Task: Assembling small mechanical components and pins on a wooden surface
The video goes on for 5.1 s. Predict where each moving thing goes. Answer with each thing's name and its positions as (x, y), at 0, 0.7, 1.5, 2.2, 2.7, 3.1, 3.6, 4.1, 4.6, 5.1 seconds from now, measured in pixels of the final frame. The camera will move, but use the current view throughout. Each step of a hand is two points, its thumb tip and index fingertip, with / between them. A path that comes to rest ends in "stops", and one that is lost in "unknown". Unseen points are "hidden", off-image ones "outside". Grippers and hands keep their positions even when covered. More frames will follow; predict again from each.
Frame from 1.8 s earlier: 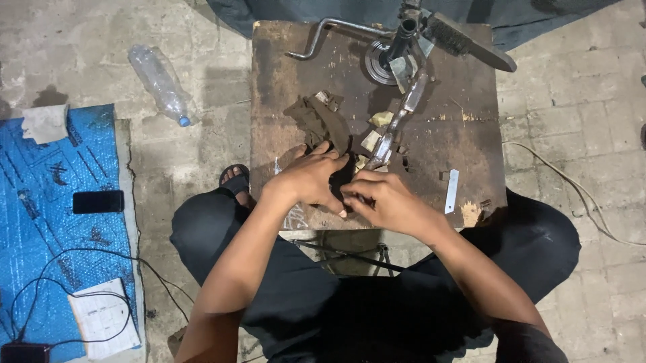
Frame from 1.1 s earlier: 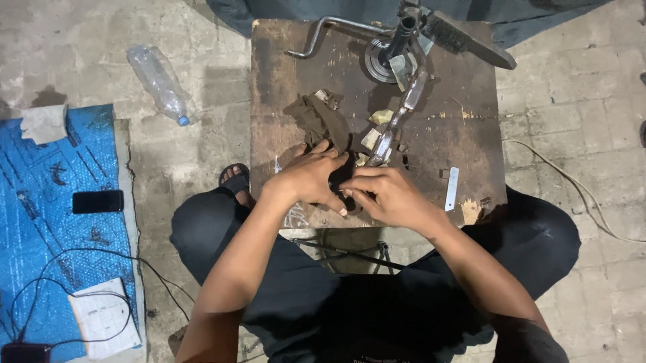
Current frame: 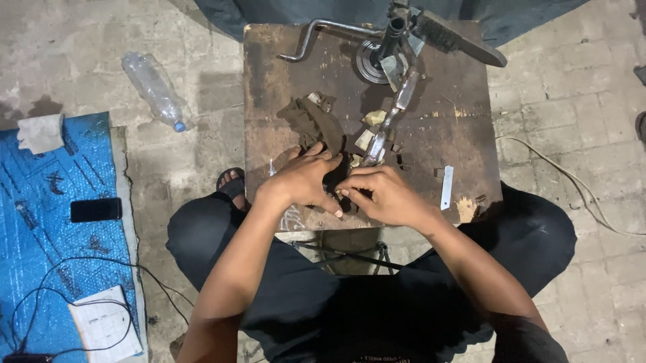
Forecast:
right hand: (348, 190)/(342, 194) (348, 189)/(341, 195) (348, 193)/(340, 196) (347, 196)/(339, 198) (353, 203)/(345, 188) (344, 198)/(340, 193) (342, 194)/(341, 191) (339, 189)/(341, 190) (342, 195)/(341, 192) (337, 191)/(342, 192)

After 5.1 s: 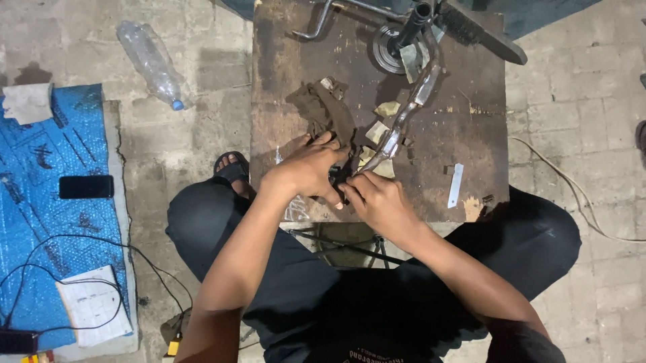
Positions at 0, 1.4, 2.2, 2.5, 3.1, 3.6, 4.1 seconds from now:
small folded sandpaper scrap: hidden hidden hidden (357, 177) (360, 187) (351, 191) (358, 200)
right hand: (345, 184)/(349, 186) (348, 184)/(349, 183) (344, 181)/(346, 182) (358, 171)/(359, 167) (364, 184)/(368, 192) (359, 191)/(360, 199) (361, 202)/(358, 209)

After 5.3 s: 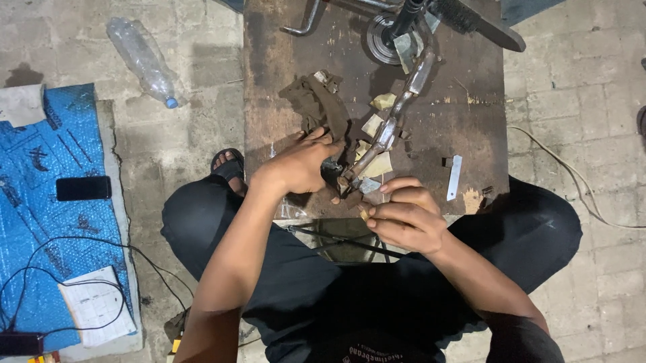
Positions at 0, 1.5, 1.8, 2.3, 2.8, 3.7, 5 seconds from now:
brown cloth rag: (319, 103) (360, 143) (361, 140) (364, 136) (377, 126) (375, 146) (372, 155)
small folded sandpaper scrap: (364, 212) (383, 129) (390, 132) (387, 148) (388, 151) (411, 133) (394, 165)
left hand: (336, 204)/(339, 146) (360, 136)/(368, 122) (356, 124)/(370, 112) (349, 138)/(366, 124) (363, 155)/(377, 132) (370, 167)/(386, 131) (349, 179)/(380, 153)
right hand: (366, 216)/(368, 223) (383, 131)/(385, 136) (401, 126)/(400, 129) (387, 150)/(386, 160) (393, 144)/(393, 158) (402, 135)/(414, 121) (394, 161)/(394, 169)

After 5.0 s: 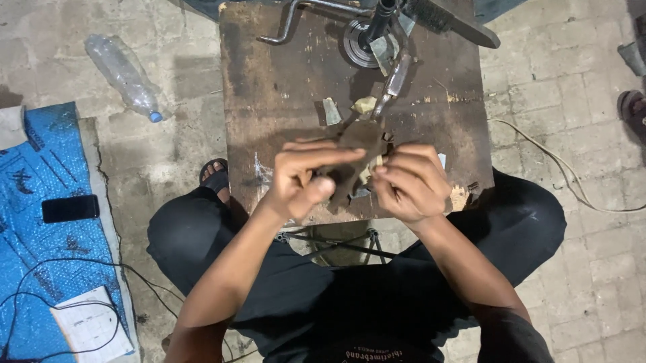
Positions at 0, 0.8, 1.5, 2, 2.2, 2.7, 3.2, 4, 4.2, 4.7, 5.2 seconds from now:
brown cloth rag: (353, 156) (317, 108) stops
small folded sandpaper scrap: (378, 165) (329, 184) (335, 185) (334, 184) (331, 184) (336, 186) (348, 188) (336, 181) stops
left hand: (332, 182)/(362, 154) (324, 151)/(331, 139) (326, 178)/(325, 175) (326, 182)/(326, 171) (325, 179)/(326, 168) (329, 179)/(329, 171) (324, 164)/(327, 153) (328, 174)/(327, 158) stops
right hand: (377, 161)/(377, 169) (340, 188)/(336, 184) (344, 186)/(339, 181) (344, 186)/(338, 182) (343, 184)/(337, 179) (346, 190)/(342, 184) (351, 188)/(354, 182) (345, 187)/(341, 181) stops

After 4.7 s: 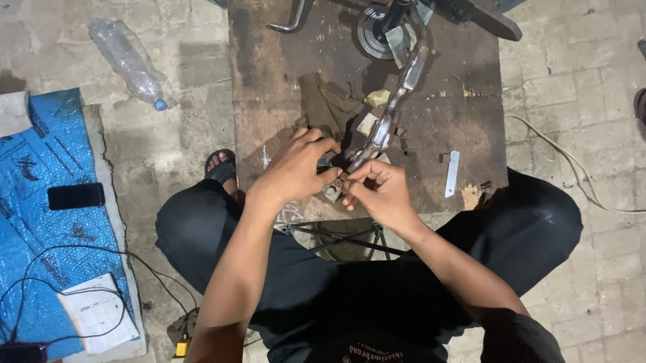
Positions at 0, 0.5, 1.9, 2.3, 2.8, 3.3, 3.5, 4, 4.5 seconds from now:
brown cloth rag: (327, 103) (327, 103) (327, 103) (327, 103) (327, 103) (327, 103) (327, 103) (336, 134) (347, 129)
small folded sandpaper scrap: (343, 178) (342, 179) (342, 181) (343, 179) (343, 180) (343, 179) (342, 178) (368, 165) (363, 163)
left hand: (335, 171)/(335, 155) (335, 171)/(335, 155) (335, 171)/(335, 158) (335, 171)/(336, 157) (335, 171)/(336, 156) (336, 170)/(336, 156) (336, 171)/(335, 157) (342, 152)/(359, 126) (340, 157)/(373, 145)
right hand: (350, 186)/(347, 178) (351, 187)/(349, 181) (351, 190)/(349, 183) (352, 187)/(349, 182) (351, 189)/(348, 184) (352, 187)/(349, 180) (352, 183)/(349, 177) (372, 161)/(373, 168) (371, 159)/(373, 163)

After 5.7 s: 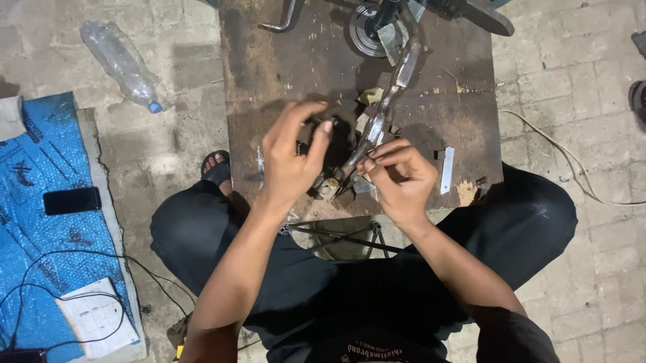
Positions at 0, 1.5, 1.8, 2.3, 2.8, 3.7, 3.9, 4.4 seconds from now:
brown cloth rag: (325, 131) (316, 116) (316, 116) (316, 116) (316, 116) (328, 126) (330, 121) (334, 117)
small folded sandpaper scrap: (365, 159) (337, 172) (338, 174) (334, 175) (335, 168) (353, 159) (371, 148) (378, 146)
left hand: (324, 119)/(327, 104) (328, 159)/(329, 142) (328, 158)/(328, 141) (325, 158)/(328, 139) (326, 161)/(328, 141) (332, 158)/(329, 135) (333, 159)/(333, 144) (350, 150)/(351, 143)
right hand: (365, 160)/(375, 163) (343, 173)/(336, 169) (347, 175)/(338, 172) (340, 175)/(333, 174) (344, 170)/(335, 167) (359, 158)/(355, 151) (376, 153)/(370, 146) (389, 145)/(379, 143)

